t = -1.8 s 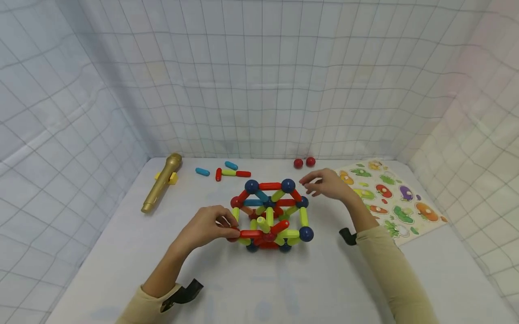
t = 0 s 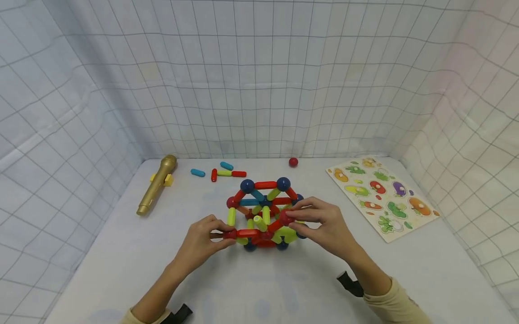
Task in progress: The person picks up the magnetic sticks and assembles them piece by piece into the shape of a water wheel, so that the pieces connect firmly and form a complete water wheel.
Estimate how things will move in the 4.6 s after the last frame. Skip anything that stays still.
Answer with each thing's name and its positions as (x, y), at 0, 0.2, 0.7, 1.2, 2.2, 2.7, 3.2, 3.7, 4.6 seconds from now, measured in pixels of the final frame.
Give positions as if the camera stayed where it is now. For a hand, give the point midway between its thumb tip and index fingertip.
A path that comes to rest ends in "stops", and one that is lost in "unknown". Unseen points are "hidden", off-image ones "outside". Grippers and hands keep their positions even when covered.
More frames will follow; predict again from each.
red magnetic ball: (293, 162) (293, 162) (293, 162) (293, 162) (293, 157) (257, 200) (251, 215) stops
left hand: (226, 236) (226, 236) (226, 236) (227, 236) (227, 236) (226, 236) (226, 236) (227, 236) (208, 173)
right hand: (281, 220) (280, 220) (281, 218) (289, 185) (280, 159) (247, 203) (240, 220) (281, 218) (280, 221)

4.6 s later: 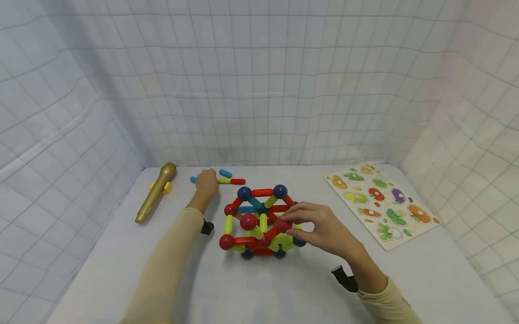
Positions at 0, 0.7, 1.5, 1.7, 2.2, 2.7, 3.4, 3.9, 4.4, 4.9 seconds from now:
red magnetic stick: hidden (209, 193) (241, 226) (239, 228) (233, 235) stops
blue magnetic stick: (195, 180) (195, 180) (195, 180) (195, 180) (195, 180) (201, 181) (208, 181) (256, 209) (263, 222) (264, 225)
left hand: (207, 179) (203, 196) (235, 226) (235, 228) (229, 232) (193, 181) (202, 181) (252, 210) (262, 225) (262, 228)

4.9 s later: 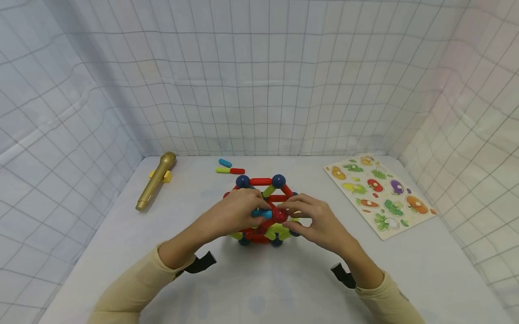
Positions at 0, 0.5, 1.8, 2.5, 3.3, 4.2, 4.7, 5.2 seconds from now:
lime green magnetic stick: (223, 170) (223, 170) (246, 167) (290, 219) (290, 225) stops
left hand: (260, 217) (217, 164) (241, 170) (284, 223) (282, 225) (273, 208) (219, 161) (215, 173)
right hand: (274, 217) (287, 232) stops

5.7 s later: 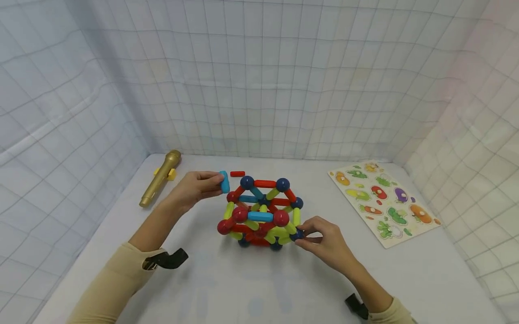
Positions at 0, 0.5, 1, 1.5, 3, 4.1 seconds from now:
blue magnetic stick: (225, 182) (239, 196) (244, 194) (243, 196) hidden hidden
red magnetic stick: (238, 174) (238, 174) (238, 174) (240, 173) (280, 200) hidden
left hand: (216, 177) (232, 192) (232, 189) (232, 172) (274, 196) unknown

